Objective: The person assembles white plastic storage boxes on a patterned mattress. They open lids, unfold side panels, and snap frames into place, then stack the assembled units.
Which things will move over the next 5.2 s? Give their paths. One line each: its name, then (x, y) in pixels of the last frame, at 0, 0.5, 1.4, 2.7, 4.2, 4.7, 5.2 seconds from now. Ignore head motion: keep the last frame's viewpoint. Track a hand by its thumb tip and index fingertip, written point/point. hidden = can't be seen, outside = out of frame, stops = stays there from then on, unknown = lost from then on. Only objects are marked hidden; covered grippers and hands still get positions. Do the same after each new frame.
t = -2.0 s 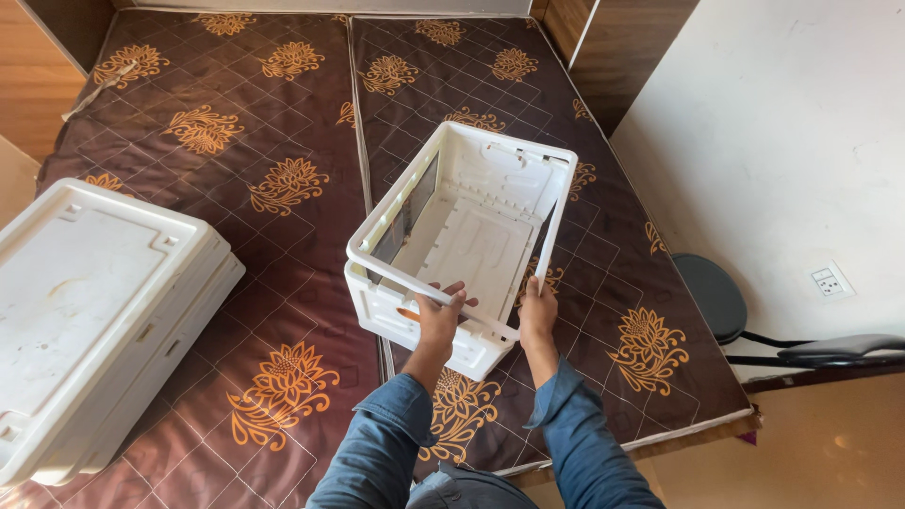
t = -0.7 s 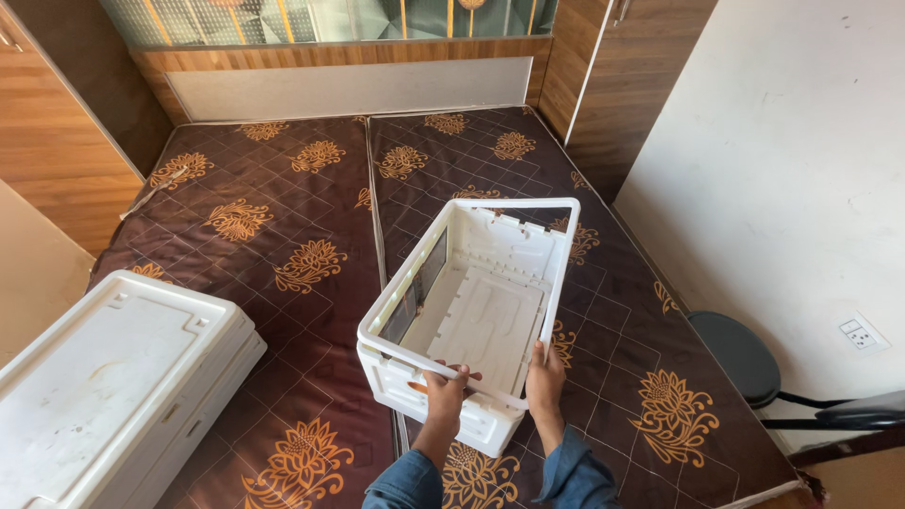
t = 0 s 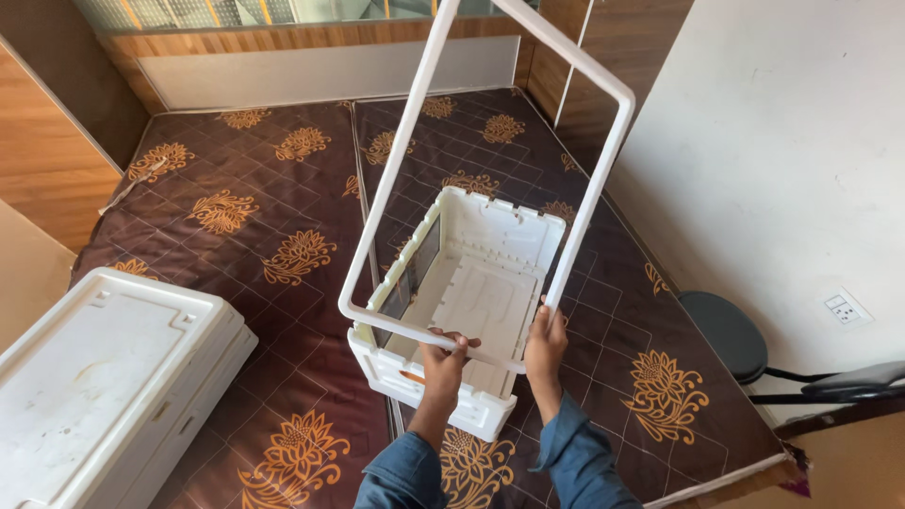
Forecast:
white rectangular plastic rim frame: (484, 187) (482, 212) (311, 274) (61, 391) (56, 378) (27, 391) (27, 391)
left hand: (461, 341)/(443, 332) (459, 341)/(440, 333) (291, 415)/(271, 410) (80, 492)/outside outside outside (107, 445)/(92, 429)
right hand: (540, 311)/(538, 301) (543, 310)/(537, 300) (371, 366)/(382, 351) (111, 455)/(128, 464) (86, 459)/(105, 467) (103, 461)/(117, 461) (198, 400)/(203, 388)

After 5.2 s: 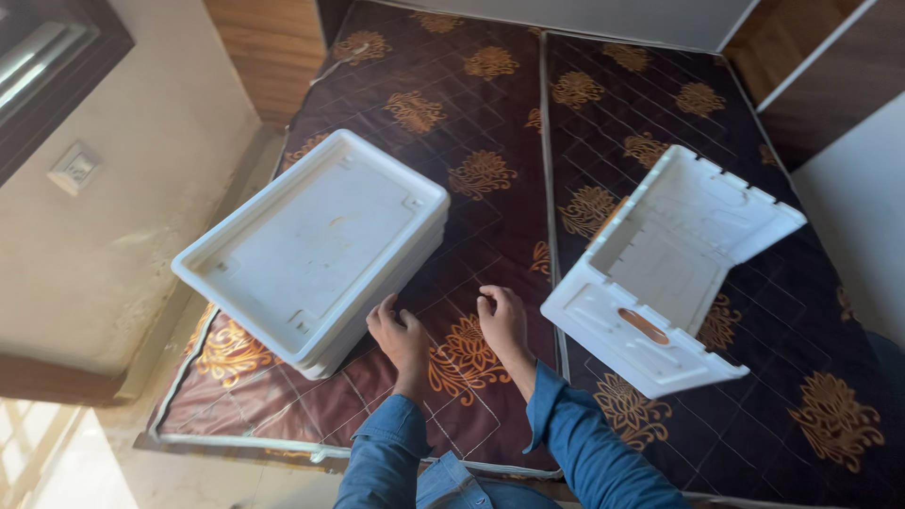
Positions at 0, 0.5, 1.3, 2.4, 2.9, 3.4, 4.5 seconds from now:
white folding storage box with orange handles: (667, 271) (656, 270) (647, 266) (655, 274) stops
left hand: (402, 311)/(392, 295) (600, 319)/(607, 289) (630, 329)/(630, 298) (609, 282)/(602, 256) (624, 290)/(621, 279) (621, 297)/(615, 295) (650, 275)/(634, 249)
right hand: (479, 296)/(483, 287) (649, 325)/(662, 304) (660, 329)/(668, 323) (631, 286)/(633, 277) (640, 289)/(645, 268) (634, 301)/(635, 314) (665, 264)/(664, 273)

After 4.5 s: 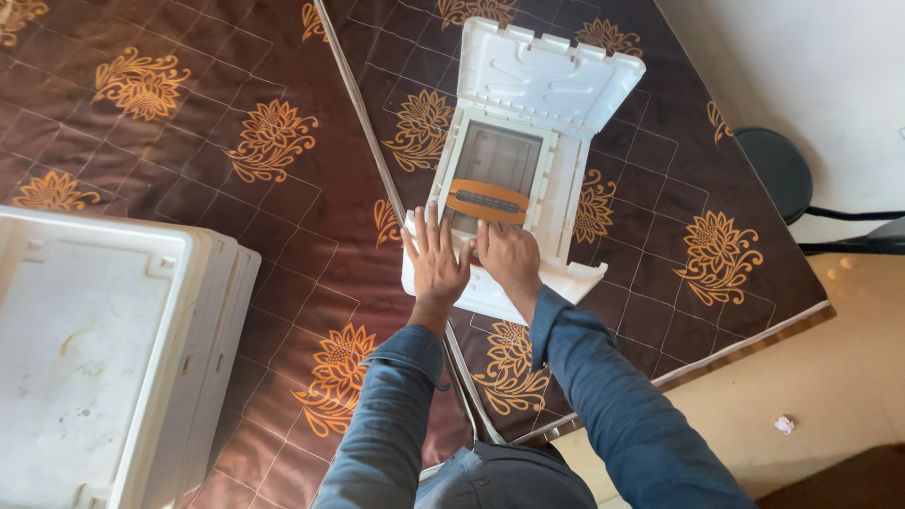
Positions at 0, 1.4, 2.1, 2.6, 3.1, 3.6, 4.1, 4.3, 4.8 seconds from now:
white folding storage box with orange handles: (512, 191) (508, 195) (507, 226) (504, 222) (501, 219) (470, 251) (415, 274) (410, 278) (410, 286)
left hand: (471, 242)/(445, 213) (477, 320)/(463, 293) (453, 328)/(431, 330) (462, 333)/(442, 331) (443, 316)/(444, 316) (374, 318)/(381, 322) (313, 344)/(318, 349) (319, 351)/(317, 353) (371, 351)/(338, 341)
right hand: (481, 225)/(487, 232) (475, 286)/(497, 246) (479, 298)/(494, 265) (475, 297)/(489, 266) (495, 302)/(505, 283) (432, 333)/(443, 308) (378, 368)/(380, 336) (377, 366)/(377, 335) (418, 347)/(420, 324)

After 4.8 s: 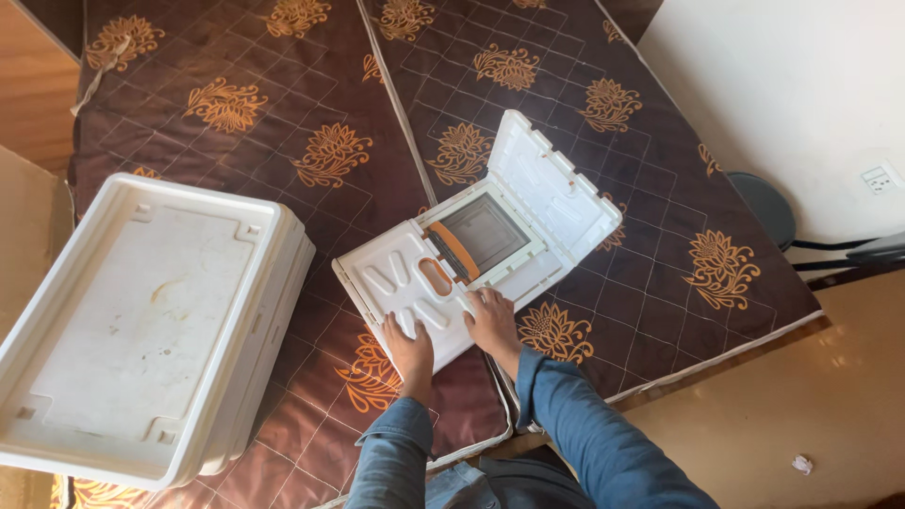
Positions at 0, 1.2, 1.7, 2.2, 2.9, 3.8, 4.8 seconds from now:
white folding storage box with orange handles: (460, 262) (493, 278) (478, 268) (456, 271) (448, 266) (454, 265) (528, 300)
left hand: (419, 322)/(390, 312) (540, 287)/(515, 280) (511, 309)/(489, 309) (526, 335)/(496, 323) (499, 332)/(488, 322) (496, 327)/(488, 316) (542, 354)/(539, 314)
right hand: (465, 315)/(468, 293) (593, 246)/(591, 239) (535, 310)/(525, 289) (529, 333)/(504, 303) (510, 316)/(494, 306) (509, 318)/(499, 299) (574, 343)/(549, 301)

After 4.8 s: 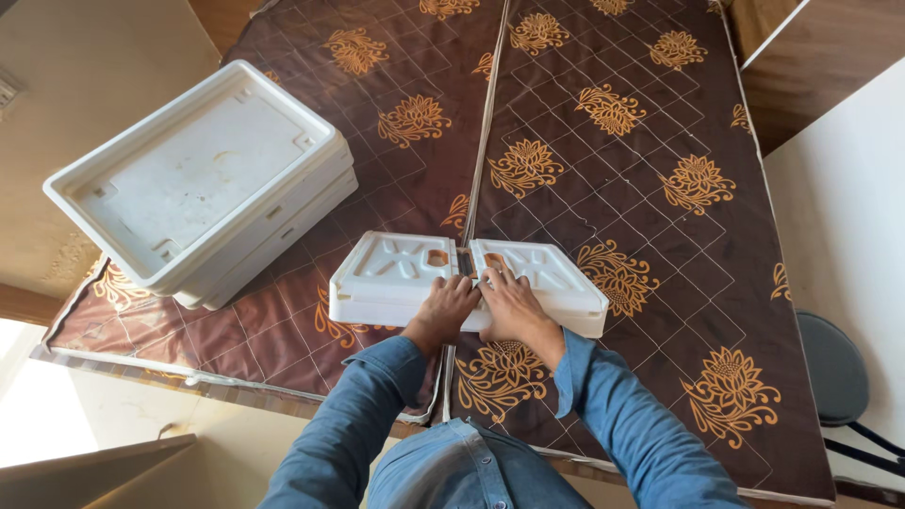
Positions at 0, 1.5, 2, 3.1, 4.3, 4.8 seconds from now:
white folding storage box with orange handles: (467, 280) (463, 267) (574, 256) (640, 258) (619, 283) (607, 293)
left hand: (458, 334)/(471, 298) (454, 296)/(463, 276) (568, 292)/(584, 272) (636, 291)/(654, 272) (621, 345)/(630, 326) (603, 355)/(607, 339)
right hand: (487, 336)/(483, 288) (490, 313)/(479, 263) (603, 307)/(614, 263) (670, 298)/(689, 258) (660, 344)/(654, 321) (644, 366)/(642, 330)

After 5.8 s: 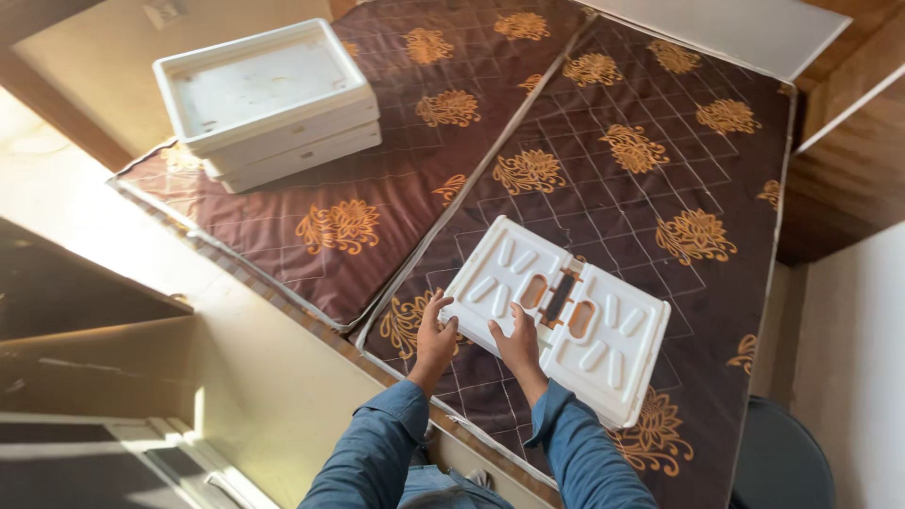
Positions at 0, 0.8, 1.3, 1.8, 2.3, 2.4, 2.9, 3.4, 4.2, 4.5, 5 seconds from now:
white rectangular plastic rim frame: (259, 81) (259, 81) (259, 81) (259, 81) (259, 81) (259, 81) (259, 81) (267, 96) (277, 106) (281, 110) (316, 119)
left hand: (455, 321)/(451, 301) (321, 277)/(323, 262) (197, 276)/(202, 262) (195, 215)/(197, 205) (215, 185)/(222, 179) (216, 182)/(224, 175) (208, 170)/(216, 165) (219, 175)/(224, 173) (235, 175)/(224, 176) (249, 175)/(244, 177) (263, 175)/(269, 173)
right hand: (491, 324)/(513, 302) (401, 278)/(420, 266) (313, 255)/(334, 239) (300, 225)/(309, 211) (291, 194)/(299, 191) (289, 190)/(296, 187) (269, 169)/(277, 175) (266, 152)/(281, 170) (284, 161)/(293, 163) (293, 147)/(301, 147) (324, 162)/(336, 160)

